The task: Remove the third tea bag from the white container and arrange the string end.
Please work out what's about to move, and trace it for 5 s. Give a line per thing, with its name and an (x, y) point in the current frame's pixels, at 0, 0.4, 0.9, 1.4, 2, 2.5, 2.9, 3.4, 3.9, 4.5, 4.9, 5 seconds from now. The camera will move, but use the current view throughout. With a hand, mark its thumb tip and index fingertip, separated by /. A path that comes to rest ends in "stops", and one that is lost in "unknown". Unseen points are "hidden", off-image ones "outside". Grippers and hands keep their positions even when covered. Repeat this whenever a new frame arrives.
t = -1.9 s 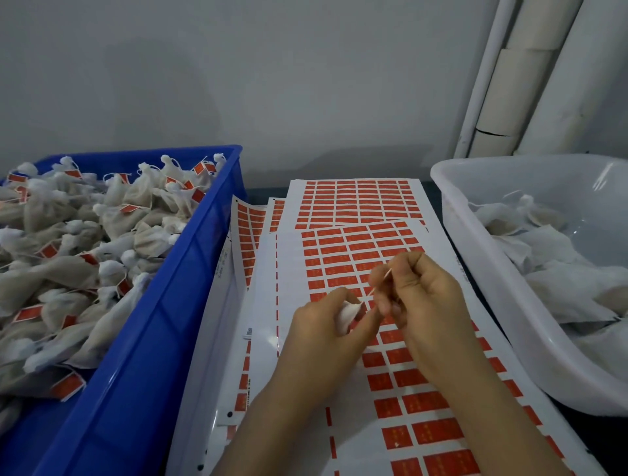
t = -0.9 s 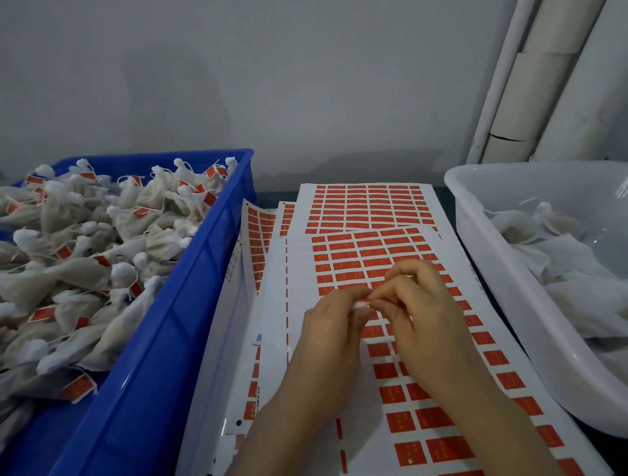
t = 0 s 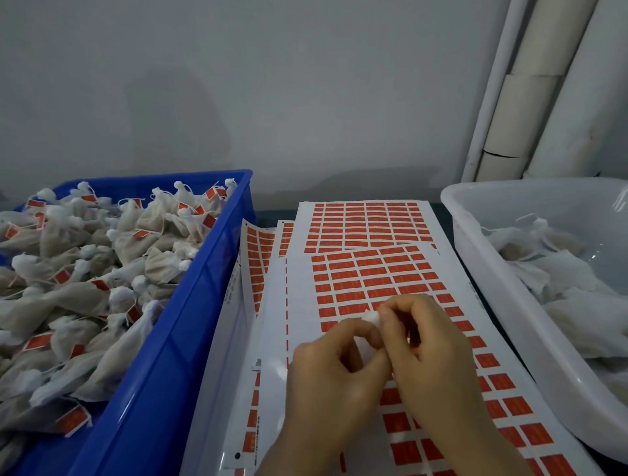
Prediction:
white drawstring tea bag: (367, 345) (360, 360) (344, 360) (342, 360) (346, 361) (342, 367) (347, 359) (342, 356) (340, 358) (341, 344) (346, 347) (351, 357)
left hand: (395, 344)/(394, 352) (353, 309)/(377, 351) (346, 311)/(354, 336) (340, 324)/(336, 326) (354, 323)/(337, 310) (340, 318)/(351, 320) (332, 309)/(329, 312) (338, 326)/(343, 341) (335, 319)/(340, 321) (326, 306)/(337, 302) (334, 308)/(343, 309) (344, 316)/(357, 319)
right hand: (377, 315)/(377, 307) (356, 331)/(364, 324) (346, 357)/(348, 350) (351, 362)/(353, 353) (342, 349)/(346, 329) (333, 348)/(336, 345) (337, 345)/(346, 342) (338, 356)/(344, 347) (345, 326)/(343, 336) (340, 339)/(353, 332) (355, 321)/(355, 321) (365, 321)/(356, 318)

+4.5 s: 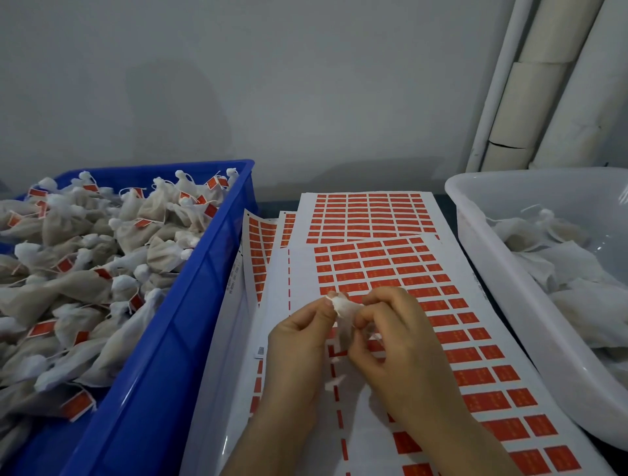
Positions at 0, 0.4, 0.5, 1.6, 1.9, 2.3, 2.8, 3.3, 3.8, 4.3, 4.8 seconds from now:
white drawstring tea bag: (343, 332) (348, 334) (353, 344) (352, 362) (351, 368) (347, 393) (370, 366) (379, 363) (379, 376) (372, 403) (297, 391)
left hand: (328, 294)/(340, 290) (337, 296)/(346, 298) (347, 303)/(359, 307) (350, 297)/(367, 309) (353, 298)/(361, 297) (349, 302)/(365, 298) (382, 316)/(380, 314) (399, 337)/(395, 309) (398, 325)/(387, 332) (377, 323)/(383, 332) (300, 308)/(302, 313)
right hand: (342, 327)/(355, 320) (358, 307)/(357, 309) (368, 307)/(359, 306) (378, 304)/(356, 291) (375, 303)/(356, 309) (353, 325)/(342, 333) (388, 296)/(374, 302) (415, 287)/(401, 284) (403, 292)/(407, 304) (387, 294)/(378, 303) (344, 323)/(351, 294)

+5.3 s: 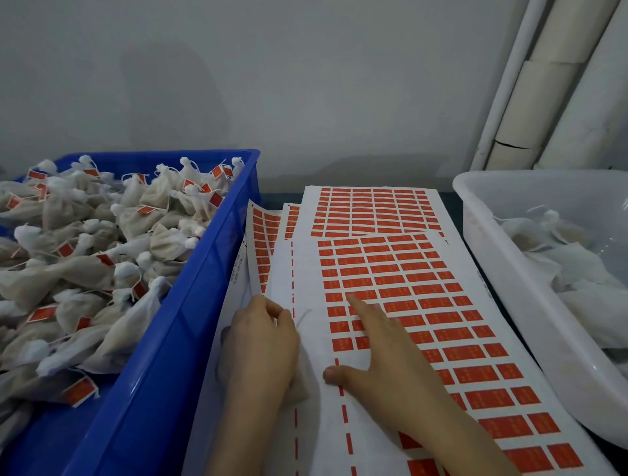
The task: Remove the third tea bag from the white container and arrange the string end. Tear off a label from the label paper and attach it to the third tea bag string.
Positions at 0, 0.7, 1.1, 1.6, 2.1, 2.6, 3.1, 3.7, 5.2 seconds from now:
white drawstring tea bag: (291, 383) (282, 375) (271, 400) (272, 395) (277, 396) (277, 396) (276, 396) (307, 362) (359, 379)
small red label: (353, 343) (353, 343) (353, 343) (370, 325) (362, 321) (358, 320) (361, 320) (387, 280) (386, 305)
sheet of red labels: (396, 358) (398, 358) (393, 341) (398, 348) (399, 348) (398, 348) (394, 346) (397, 361) (397, 361)
left hand: (283, 305)/(276, 304) (285, 294)/(272, 299) (328, 333)/(321, 302) (320, 331)/(319, 294) (322, 326)/(318, 287) (326, 324)/(319, 288) (301, 292)/(301, 301) (302, 289)/(326, 292) (366, 294)/(374, 281)
right hand: (315, 363)/(353, 289) (324, 352)/(348, 295) (337, 346)/(350, 284) (340, 338)/(347, 309) (347, 332)/(346, 322) (339, 326)/(347, 328) (361, 305)/(368, 318) (403, 277)/(397, 278) (399, 297)/(396, 290)

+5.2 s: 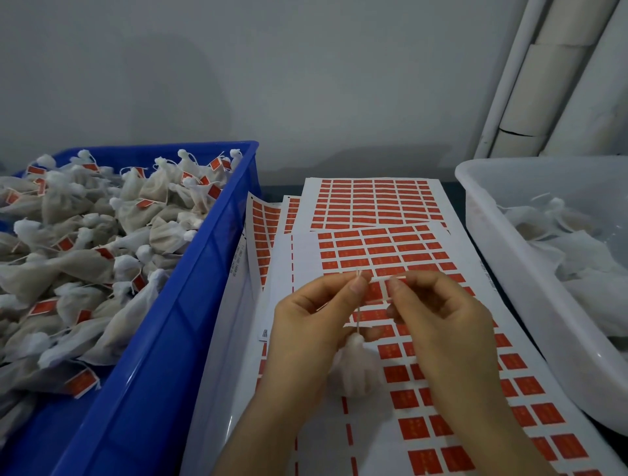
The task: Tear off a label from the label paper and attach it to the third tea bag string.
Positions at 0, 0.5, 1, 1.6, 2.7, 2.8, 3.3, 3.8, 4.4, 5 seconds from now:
white drawstring tea bag: (357, 368) (354, 364) (360, 368) (364, 369) (376, 377) (372, 374) (364, 367) (356, 365) (361, 370) (361, 373)
small red label: (381, 291) (364, 289) (364, 291) (370, 289) (379, 283) (383, 285) (376, 280) (373, 278) (378, 280) (376, 282)
left hand: (364, 283)/(372, 270) (358, 281)/(365, 265) (361, 287)/(378, 270) (354, 277)/(380, 266) (395, 290)/(364, 269) (389, 295)/(374, 280) (374, 296)/(375, 271) (363, 280)/(375, 276) stops
right hand: (397, 285)/(395, 279) (386, 296)/(373, 262) (377, 297)/(373, 280) (384, 291)/(382, 279) (398, 283)/(392, 281) (400, 283)/(395, 280) (372, 284)/(377, 262) (389, 286)/(400, 245) (388, 288)/(417, 251) (382, 289)/(393, 268)

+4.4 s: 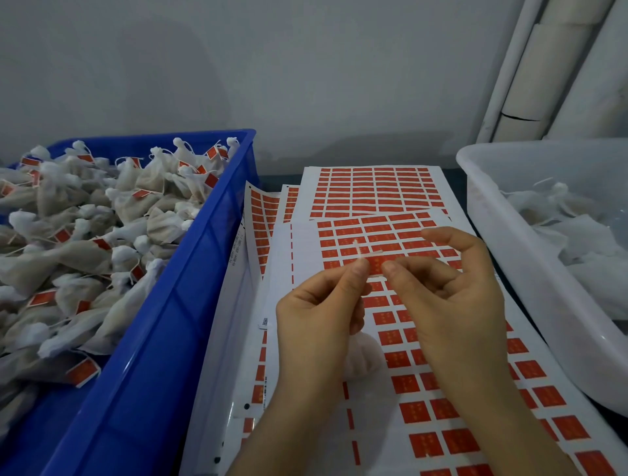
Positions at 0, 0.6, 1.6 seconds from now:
right hand: (388, 272)/(418, 235) (383, 273)/(393, 252) (380, 278)/(374, 265)

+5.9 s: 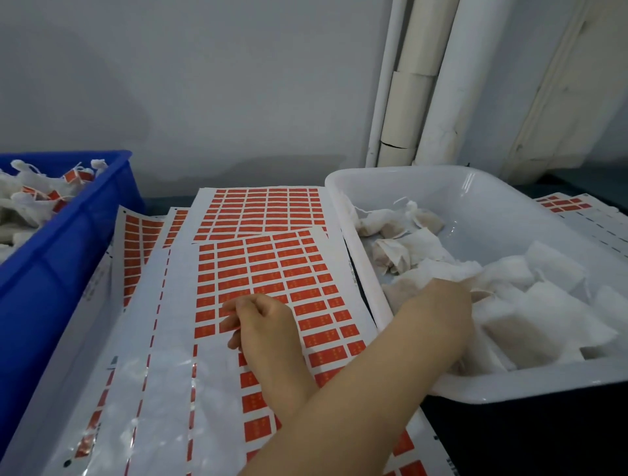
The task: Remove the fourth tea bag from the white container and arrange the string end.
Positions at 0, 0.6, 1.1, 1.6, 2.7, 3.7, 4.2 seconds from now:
flat white tea bag: hidden (465, 254) (198, 289) (210, 308) (205, 324) (199, 331) (212, 335)
right hand: (243, 289)/(221, 298) (243, 285)/(227, 293) (252, 273)/(234, 288) (231, 283)/(233, 280) (228, 286)/(221, 284) (232, 283)/(230, 291) (270, 270)/(258, 278)

